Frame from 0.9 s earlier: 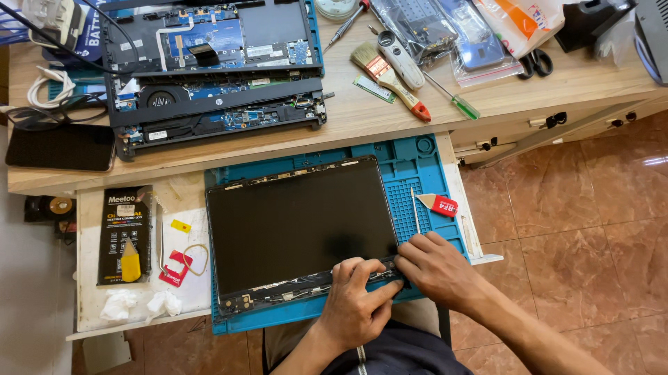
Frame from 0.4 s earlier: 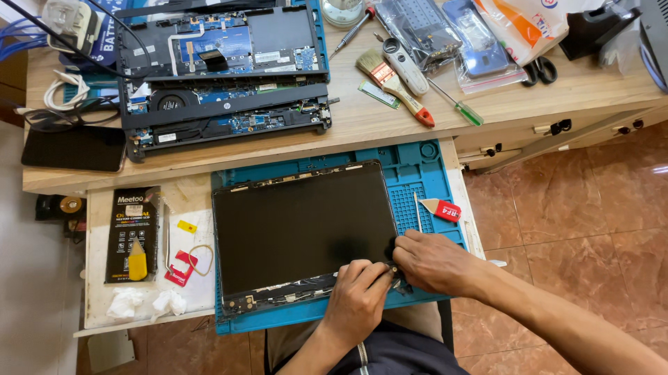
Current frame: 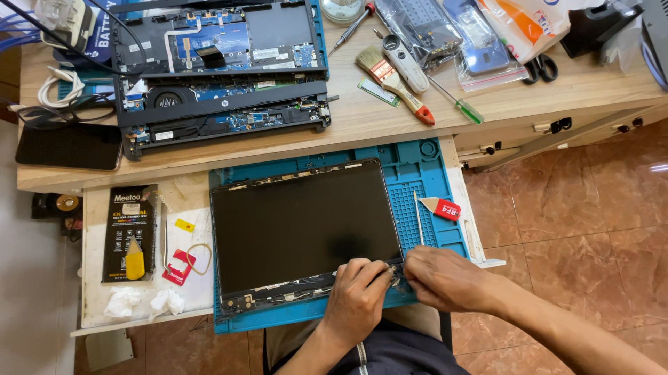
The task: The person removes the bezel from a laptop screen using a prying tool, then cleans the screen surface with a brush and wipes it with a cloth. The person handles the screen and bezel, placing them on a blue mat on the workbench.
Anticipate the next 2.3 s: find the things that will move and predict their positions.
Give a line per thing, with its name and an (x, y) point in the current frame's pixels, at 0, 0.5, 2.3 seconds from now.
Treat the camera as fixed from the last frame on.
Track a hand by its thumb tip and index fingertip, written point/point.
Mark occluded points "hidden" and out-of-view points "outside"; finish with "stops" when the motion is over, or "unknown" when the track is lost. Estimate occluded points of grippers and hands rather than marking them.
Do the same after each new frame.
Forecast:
thin black adhesive strip: (402, 261) (409, 285) (432, 325)
left hand: (389, 284)/(393, 278) (387, 284)/(392, 277) (425, 362)/(406, 317)
right hand: (415, 286)/(420, 287) (430, 334)/(435, 336) outside

